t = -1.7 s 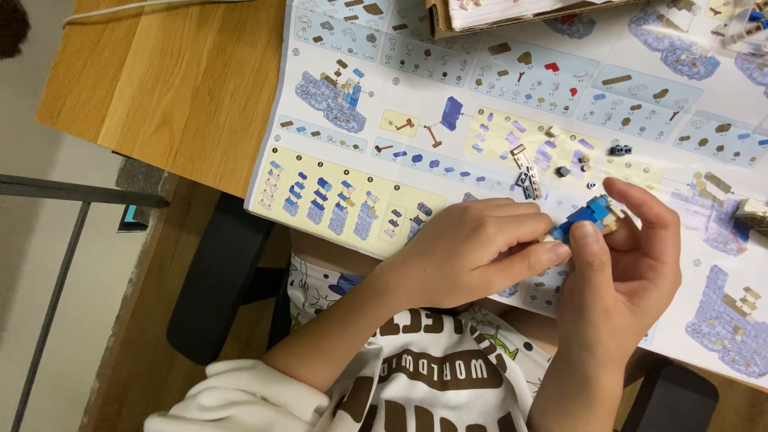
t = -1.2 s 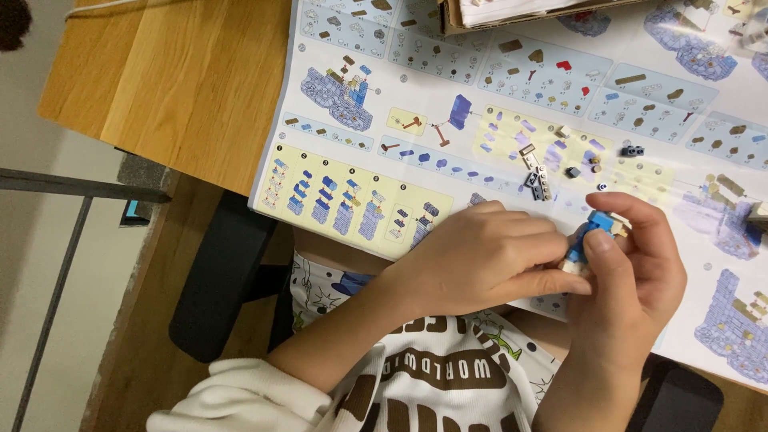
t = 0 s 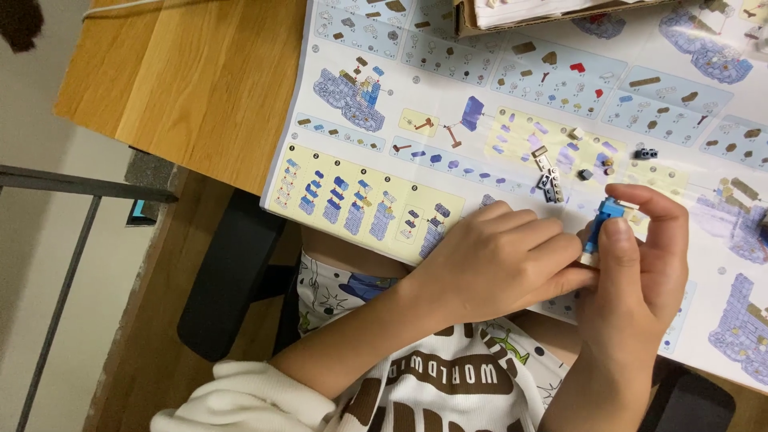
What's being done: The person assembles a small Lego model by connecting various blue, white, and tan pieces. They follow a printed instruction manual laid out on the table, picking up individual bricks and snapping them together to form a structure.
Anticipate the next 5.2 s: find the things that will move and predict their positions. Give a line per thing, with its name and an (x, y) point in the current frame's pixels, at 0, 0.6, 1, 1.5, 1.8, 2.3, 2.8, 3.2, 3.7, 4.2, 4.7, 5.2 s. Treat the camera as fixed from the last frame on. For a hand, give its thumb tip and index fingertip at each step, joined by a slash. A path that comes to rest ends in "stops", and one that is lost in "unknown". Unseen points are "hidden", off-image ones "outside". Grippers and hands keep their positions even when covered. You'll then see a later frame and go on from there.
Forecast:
blue and white Lego wall section: (604, 229) (589, 220) (525, 231) (513, 233) (513, 234) (513, 232) (514, 233) (514, 231) (514, 231) (514, 232) (515, 232) (601, 239)
left hand: (593, 269)/(552, 260) (394, 247)/(390, 237) (380, 242)/(384, 213) (393, 252)/(381, 213) (391, 250)/(384, 206) (386, 246)/(388, 211) (381, 241)/(407, 239) (406, 257)/(419, 239) (412, 256)/(428, 233) (415, 266)/(405, 240) (413, 264)/(396, 245) (416, 260)/(393, 243)
right hand: (617, 220)/(613, 197) (588, 221)/(592, 192) (517, 245)/(524, 231) (518, 240)/(512, 226) (519, 241)/(511, 225) (516, 241)/(511, 225) (520, 240)/(511, 226) (520, 240)/(513, 227) (517, 240)/(514, 227) (517, 240)/(514, 227) (519, 241)/(513, 228) (567, 236)/(612, 235)

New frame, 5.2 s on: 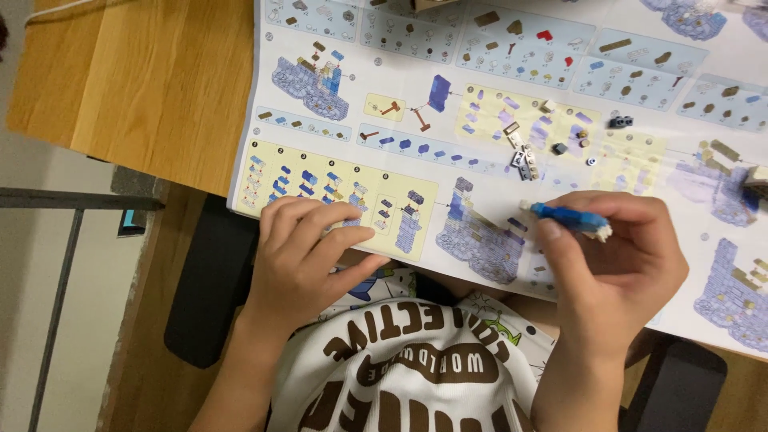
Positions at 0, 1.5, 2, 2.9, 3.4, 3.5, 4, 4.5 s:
blue and white Lego wall section: (569, 218) (572, 220) (602, 223) stops
small white Lego plate: (516, 139) (516, 139) (516, 139) (531, 222) (540, 272) (537, 269) (504, 247) (515, 268)
left hand: (390, 253)/(365, 238) (386, 261)/(357, 239) (402, 210)/(409, 196) (404, 199)/(426, 164) (526, 273)/(551, 264) (528, 276)/(548, 258) (506, 259)/(508, 215) (514, 276)/(528, 258)
right hand: (540, 217)/(585, 213) (574, 227)/(613, 200) (542, 165)/(560, 145) (519, 186)/(521, 186) (553, 280)/(561, 272) (551, 279)/(557, 272) (549, 252)/(563, 246) (518, 180)/(531, 163)

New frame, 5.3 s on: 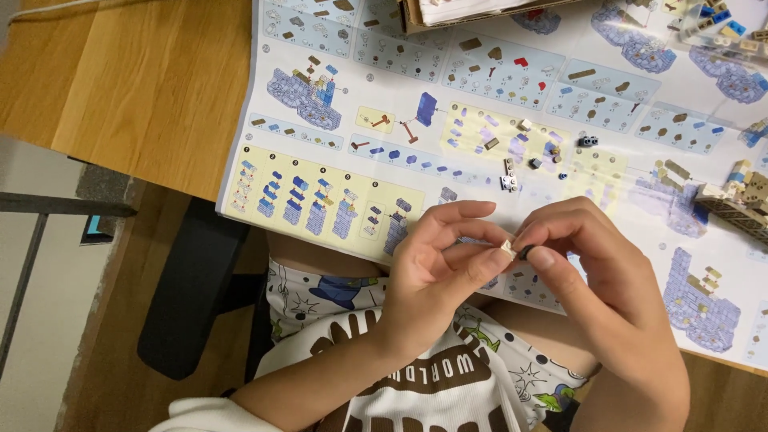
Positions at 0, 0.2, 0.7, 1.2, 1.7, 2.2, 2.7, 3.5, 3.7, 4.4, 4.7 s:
small white Lego plate: (508, 247) (511, 236) (510, 232) (509, 227) (515, 239) (504, 232) hidden hidden hidden (469, 238) (536, 241)
small dark blue Lego plate: (526, 252) (522, 238) (520, 234) (512, 232) (516, 245) (509, 241) (506, 246) hidden hidden (463, 239) (531, 242)
small dark blue Lego plate: (508, 184) (508, 184) (508, 184) (508, 184) (508, 184) (508, 184) (508, 184) (508, 184) (508, 184) (504, 189) (570, 220)
left hand: (499, 258)/(490, 212) (506, 251)/(498, 204) (514, 249)/(503, 203) (505, 240)/(490, 212) (515, 247)/(502, 224) (502, 243)/(495, 204) (497, 245)/(496, 201) (495, 255)/(492, 228) (501, 256)/(485, 236) (462, 239)/(449, 196) (525, 251)/(509, 217)
right hand: (542, 249)/(523, 247) (537, 236)/(523, 227) (535, 232)/(526, 223) (524, 235)/(521, 204) (527, 247)/(531, 225) (515, 250)/(524, 232) (513, 256)/(520, 240) (510, 267)/(514, 250) (515, 271)/(516, 252) (505, 192)/(513, 178) (559, 213)/(567, 207)

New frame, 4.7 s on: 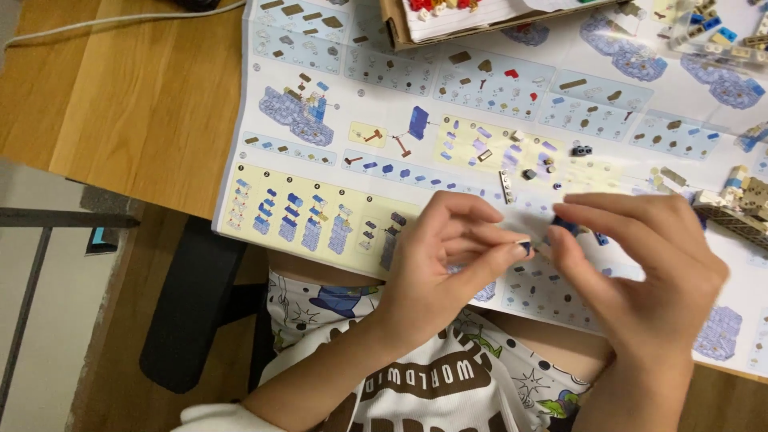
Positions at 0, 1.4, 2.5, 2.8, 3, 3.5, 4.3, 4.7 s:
small white Lego plate: (530, 246) hidden hidden (561, 228) (548, 231) (529, 238) (511, 234) (501, 232)
small dark blue Lego plate: (526, 247) (507, 226) (552, 232) (564, 234) (551, 237) (533, 242) (500, 244) (503, 243)
small dark blue Lego plate: (564, 224) (511, 227) (555, 234) (566, 236) (553, 240) (535, 244) (502, 246) (505, 247)
left hand: (519, 257)/(502, 224) (499, 231)/(499, 178) (542, 256)/(551, 200) (549, 242)/(543, 199) (540, 243)/(536, 207) (530, 249)/(520, 214) (490, 243)/(483, 203) (494, 242)/(486, 204)
right hand: (552, 218)/(560, 212) (511, 235)/(522, 221) (558, 259)/(569, 243) (565, 241)/(578, 216) (558, 243)/(569, 227) (540, 251)/(542, 235) (495, 256)/(515, 238) (496, 255)/(519, 239)

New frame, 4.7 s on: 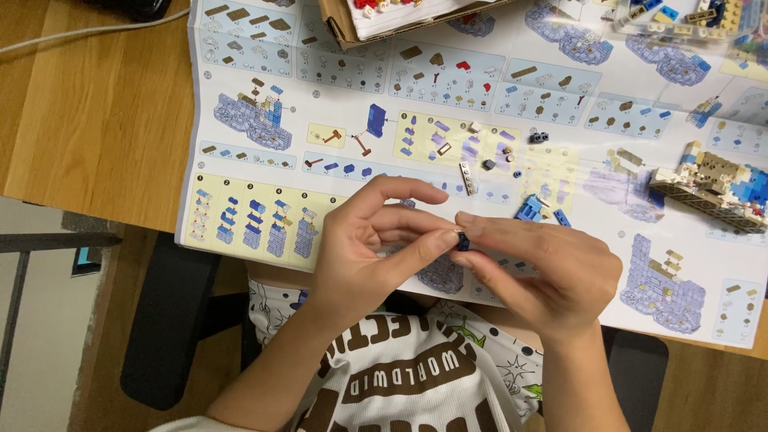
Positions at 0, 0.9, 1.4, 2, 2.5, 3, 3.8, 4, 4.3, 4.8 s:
small white Lego plate: (458, 229) hidden hidden (460, 256) (453, 245) (446, 234) (444, 212) (443, 206) (443, 198) (482, 158)
small dark blue Lego plate: (461, 240) (452, 249) (447, 254) (456, 254) (452, 253) (442, 234) (440, 215) (439, 211) (445, 201) (486, 162)
small dark blue Lego plate: (463, 244) (455, 251) (450, 256) (452, 254) (450, 254) (440, 234) (437, 216) (437, 212) (447, 205) (488, 164)
left hand: (451, 241)/(442, 203) (446, 248)/(447, 184) (440, 254)/(454, 198) (440, 249)/(452, 205) (440, 260)/(449, 204) (428, 232)/(414, 183) (425, 221)/(400, 200) (429, 219)/(392, 179) (441, 212)/(402, 179) (472, 167)/(466, 144)
right hand: (457, 252)/(477, 234) (450, 257)/(464, 243) (445, 270)/(455, 246) (449, 263)/(463, 250) (447, 262)/(463, 252) (437, 250)/(451, 227) (434, 232)/(440, 215) (437, 227)/(453, 202) (448, 221)/(461, 204) (490, 168)/(494, 161)

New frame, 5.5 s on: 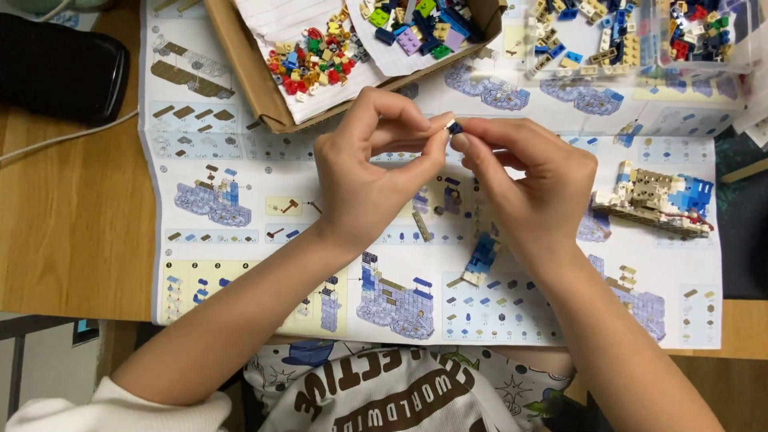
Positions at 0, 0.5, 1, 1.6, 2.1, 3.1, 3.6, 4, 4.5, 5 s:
blue and white Lego wall section: (481, 258) (481, 258) (481, 258) (481, 258) (481, 258) (481, 258) (481, 258) (475, 268) (475, 270) (443, 283)
small white Lego plate: (450, 124) (441, 127) (440, 128) (430, 168) hidden hidden hidden hidden hidden hidden
small dark blue Lego plate: (454, 127) (443, 131) (444, 129) (435, 168) (392, 252) (368, 229) (358, 220) (360, 226) (363, 228) (355, 229)
small dark blue Lego plate: (456, 130) (446, 133) (446, 131) (439, 169) hidden hidden hidden hidden hidden hidden
left hand: (443, 134)/(429, 129) (435, 140)/(423, 117) (436, 144)/(429, 141) (421, 187)/(418, 171) (381, 264)/(392, 257) (357, 228)/(354, 231) (334, 231)/(353, 218) (351, 233)/(358, 222) (363, 237)/(362, 227) (354, 236)/(356, 231)
right hand: (460, 137)/(460, 123) (453, 139)/(454, 129) (453, 137)/(451, 127) (439, 159)/(445, 157) (401, 238)/(402, 244) (478, 265)/(513, 224) (480, 261)/(500, 240) (483, 263)/(497, 243) (471, 277)/(503, 240) (447, 293)/(466, 240)

